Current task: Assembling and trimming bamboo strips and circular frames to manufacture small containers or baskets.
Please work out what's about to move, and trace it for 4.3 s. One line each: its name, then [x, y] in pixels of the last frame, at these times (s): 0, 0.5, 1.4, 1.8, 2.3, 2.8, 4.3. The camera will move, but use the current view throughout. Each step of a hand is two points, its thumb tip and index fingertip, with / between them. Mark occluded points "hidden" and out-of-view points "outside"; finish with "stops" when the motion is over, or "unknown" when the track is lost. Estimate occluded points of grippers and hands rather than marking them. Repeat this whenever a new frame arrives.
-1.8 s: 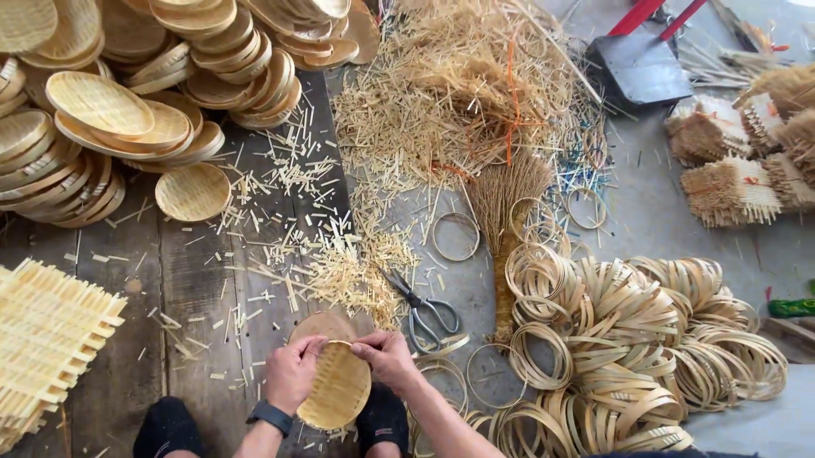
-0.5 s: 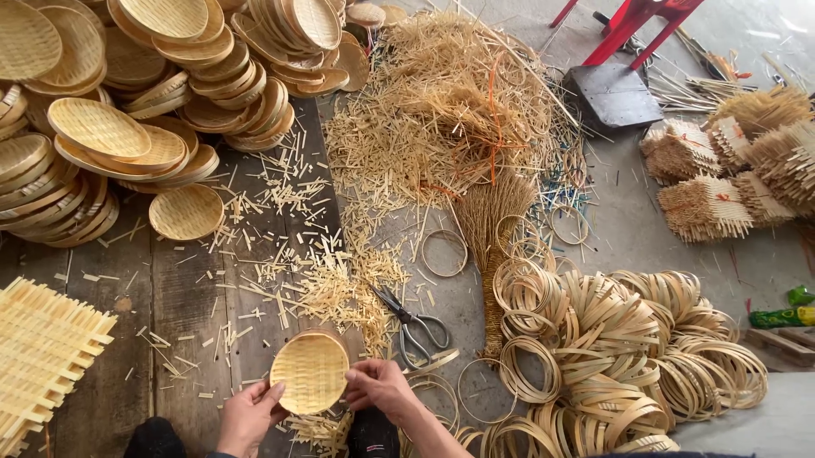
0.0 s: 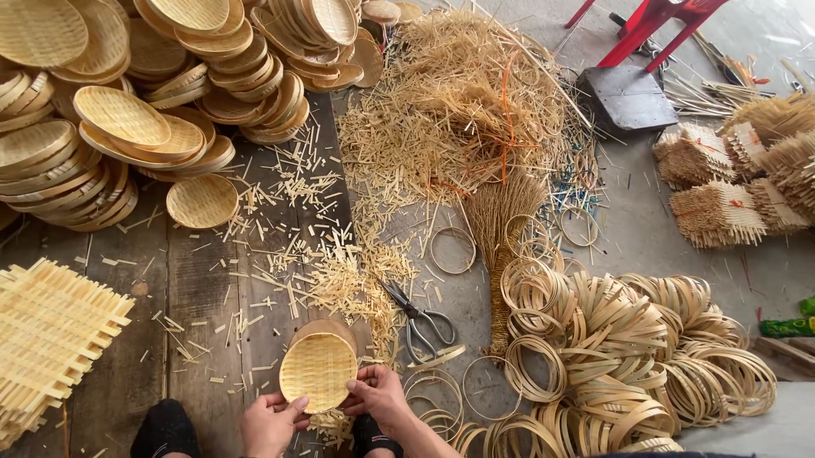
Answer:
round woven bamboo basket: [318, 373] [312, 373] outside outside hidden hidden hidden
round wooden mold with block base: [323, 328] [323, 328] [323, 328] [302, 367] [286, 360] [281, 353] [281, 353]
woven bamboo mat shaped into a basket: [53, 331] [53, 331] [53, 331] [53, 331] [53, 331] outside outside
left hand: [304, 400]/[290, 400] [299, 401]/[284, 405] [265, 278]/[248, 260] [282, 375]/[265, 362] [29, 399]/outside [15, 404]/outside outside
right hand: [351, 380]/[355, 379] [339, 391]/[351, 389] [344, 403]/[347, 408] [350, 366]/[349, 364] [320, 370]/[318, 371] [324, 376]/[321, 383] [337, 358]/[329, 366]

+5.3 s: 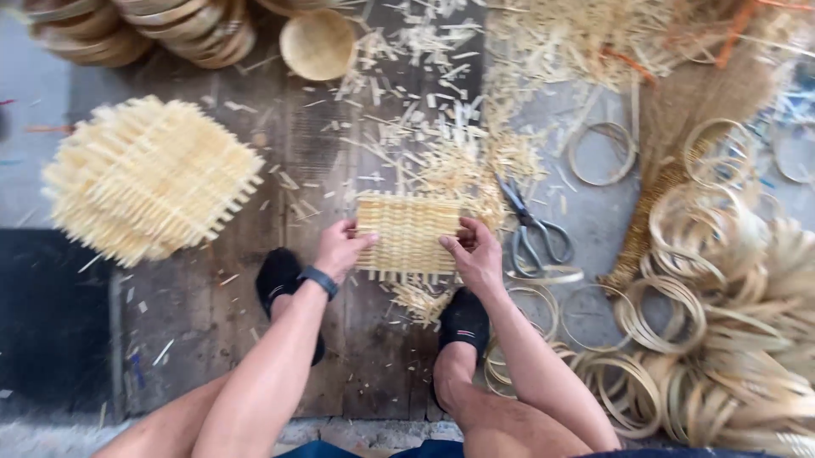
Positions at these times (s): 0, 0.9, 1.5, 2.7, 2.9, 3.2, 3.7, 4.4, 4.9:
bamboo rim ring: [545, 276] [493, 285] [476, 312] [449, 258] [444, 241] [418, 233] [415, 230] [418, 231] [426, 222]
left hand: [375, 237]/[369, 222] [470, 240]/[479, 251] [460, 226]/[464, 277] [399, 208]/[396, 227] [389, 205]/[383, 198] [380, 226]/[378, 219] [382, 222]/[376, 217] [381, 229]/[376, 223] [417, 193]/[418, 180]
right hand: [442, 239]/[459, 222] [533, 262]/[537, 242] [479, 279]/[467, 256] [502, 215]/[489, 238] [484, 235]/[490, 223] [443, 238]/[449, 230] [446, 224]/[452, 218] [448, 225]/[453, 222] [429, 222]/[435, 234]

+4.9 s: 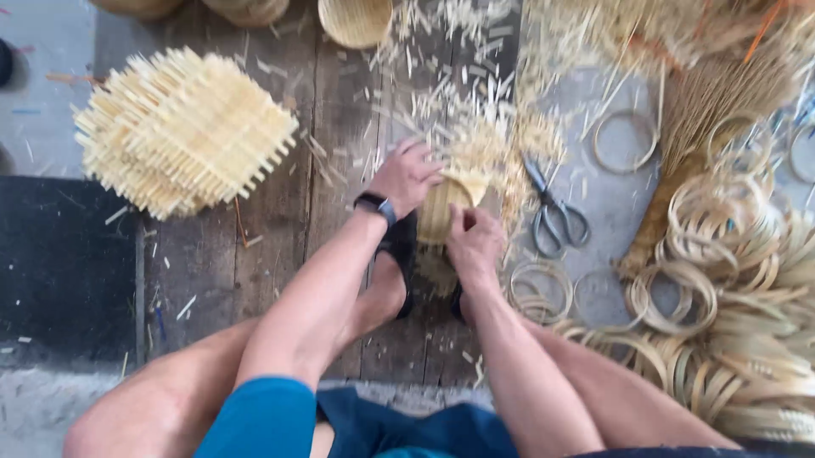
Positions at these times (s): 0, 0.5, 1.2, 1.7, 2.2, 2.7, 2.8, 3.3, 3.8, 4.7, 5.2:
round wooden mold with block base: hidden hidden hidden hidden [439, 178] [426, 206] [434, 208] [441, 205] [439, 211] stops
woven bamboo mat shaped into a basket: [444, 207] [445, 188] [435, 201] [438, 214] [481, 199] [454, 171] [468, 168] [471, 167] [464, 167] [466, 181] [469, 172]
bamboo rim ring: [444, 209] [440, 203] [431, 213] [431, 220] [427, 211] [422, 201] [435, 203] [441, 199] [437, 205] stops
metal scissors: [549, 205] [549, 205] [549, 205] [549, 205] [549, 205] [554, 201] [554, 204] [526, 193] [513, 196] [512, 208] [509, 207]
left hand: [441, 179]/[442, 165] [438, 166]/[438, 167] [432, 178]/[425, 181] [430, 181]/[428, 182] [424, 208]/[431, 215] [440, 223]/[434, 188] [447, 225]/[448, 190] [458, 228]/[437, 181] [447, 226]/[439, 180] [431, 236]/[455, 201] [448, 239]/[459, 205]
right hand: [451, 209]/[455, 221] [425, 233]/[421, 243] [463, 210]/[466, 218] [460, 202]/[463, 211] [617, 231]/[622, 228] [522, 255]/[538, 241] [523, 255]/[529, 248] [489, 239]/[516, 224] [490, 232]/[515, 228] [506, 238]/[517, 233] [497, 235]/[516, 230]

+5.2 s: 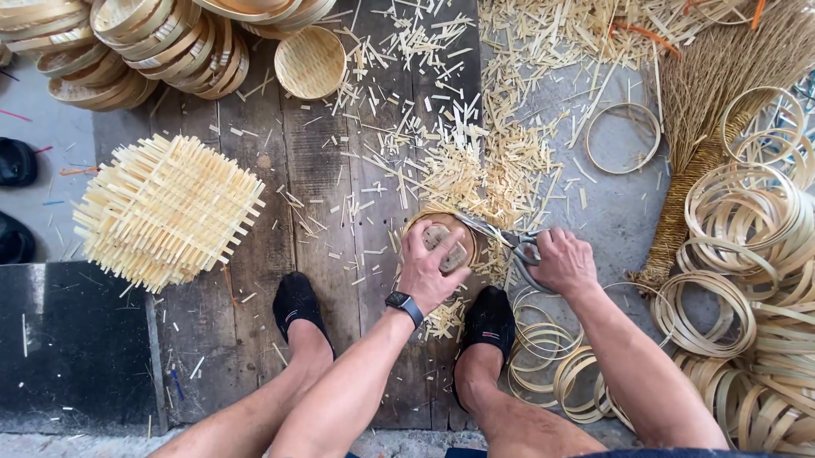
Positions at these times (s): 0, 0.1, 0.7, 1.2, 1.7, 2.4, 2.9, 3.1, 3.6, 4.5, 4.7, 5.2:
round wooden mold with block base: [443, 244] [445, 247] [449, 253] [445, 253] [441, 254] [440, 247] [441, 252] [440, 254] [449, 267] [442, 247] [442, 249] [457, 265]
woven bamboo mat shaped into a basket: [441, 225] [441, 226] [443, 235] [440, 236] [437, 237] [438, 234] [442, 241] [441, 243] [450, 252] [441, 248] [441, 250] [451, 245]
bamboo rim ring: [441, 243] [442, 245] [444, 251] [440, 251] [437, 251] [437, 246] [441, 252] [441, 253] [449, 262] [441, 249] [441, 252] [450, 251]
metal scissors: [512, 239] [504, 239] [501, 240] [499, 241] [504, 242] [516, 239] [534, 221] [560, 214] [554, 221] stops
left hand: [459, 271]/[464, 235] [461, 271]/[465, 234] [457, 271]/[450, 226] [443, 273]/[449, 237] [438, 276]/[459, 240] [448, 277]/[460, 246] [452, 269]/[451, 227] [421, 227]/[412, 221] [442, 236]/[438, 227] [421, 270]/[421, 270] [417, 271]/[418, 271] [429, 247]/[437, 235]
right hand: [523, 251]/[546, 243] [510, 258]/[539, 236] [506, 258]/[530, 238] [518, 254]/[532, 241] [528, 252]/[537, 239] [534, 253]/[543, 247] [532, 241]/[558, 240] [550, 253]/[588, 232] [479, 242]/[481, 240] [463, 265]/[464, 275] [466, 265]/[466, 279] [443, 276]/[474, 255]

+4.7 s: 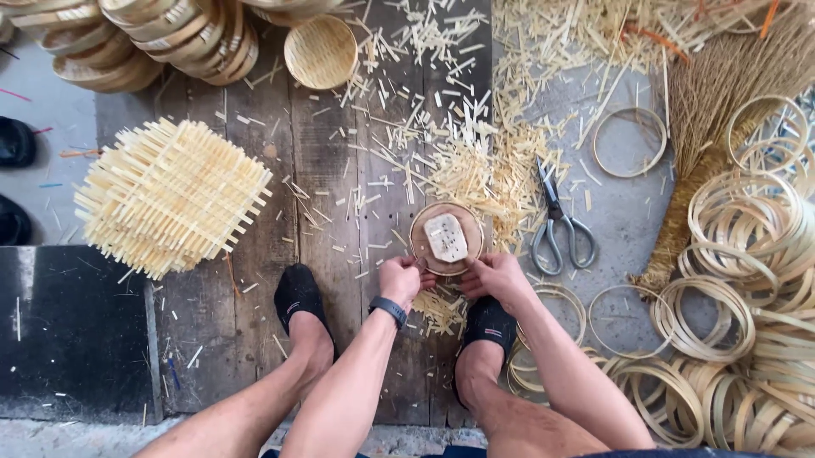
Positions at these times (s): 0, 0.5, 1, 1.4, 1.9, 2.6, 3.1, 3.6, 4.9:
round wooden mold with block base: [446, 238] [461, 253] [488, 255] [477, 259] [438, 237] hidden hidden hidden hidden
woven bamboo mat shaped into a basket: [446, 238] [458, 231] [393, 248] outside outside hidden hidden hidden hidden
bamboo rim ring: [446, 239] [457, 237] [393, 248] outside outside hidden hidden hidden hidden
square woven bamboo mat: [183, 192] [183, 192] [183, 192] [183, 192] [183, 192] [430, 231] [444, 237] [438, 231] [441, 239]
left hand: [420, 260]/[420, 259] [435, 233]/[442, 223] [386, 206]/[387, 203] [348, 167]/[347, 139] [341, 211]/[333, 177] [417, 266]/[449, 250] [410, 241]/[405, 233] [407, 240]/[400, 223] [534, 228]/[532, 218]
right hand: [469, 254]/[469, 268] [448, 264]/[478, 244] [498, 260]/[488, 246] [486, 260]/[479, 248] [456, 241]/[449, 231] [493, 224]/[477, 221] [468, 236]/[477, 226] [551, 239]/[560, 232] [603, 277]/[605, 265]

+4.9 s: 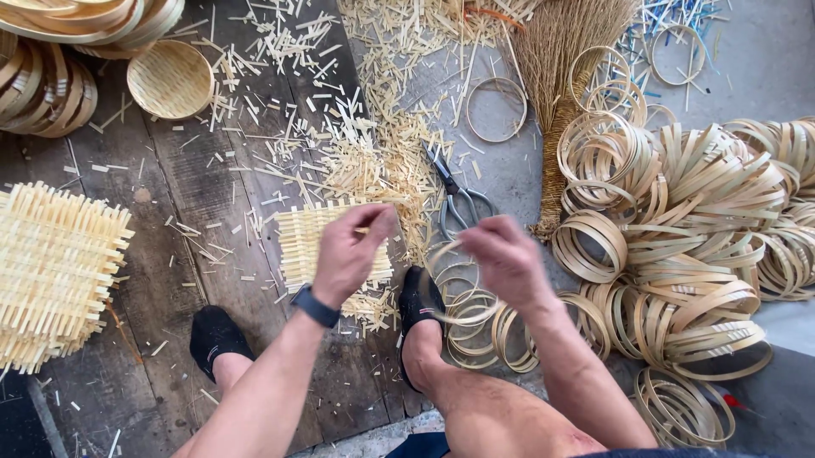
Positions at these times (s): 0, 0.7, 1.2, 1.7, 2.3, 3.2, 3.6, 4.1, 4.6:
square woven bamboo mat: [321, 244] [321, 244] [321, 244] [321, 244] [321, 244] [340, 233] [344, 233] stops
bamboo rim ring: [463, 280] [388, 308] [373, 278] [374, 280] [374, 265] [342, 235] stops
left hand: [390, 218]/[393, 211] [323, 225]/[361, 276] [335, 238]/[345, 255] [332, 237]/[321, 261] [322, 254]/[331, 267] [305, 235]/[302, 233] [311, 237]/[303, 232] [316, 236]/[305, 232] [313, 238]/[292, 234]
right hand: [464, 245]/[461, 235] [381, 272]/[368, 266] [409, 233]/[396, 252] [396, 230]/[414, 256] [419, 251]/[414, 243] [371, 225]/[376, 215] [374, 223]/[380, 214] [380, 226]/[389, 228] [376, 225]/[398, 213]

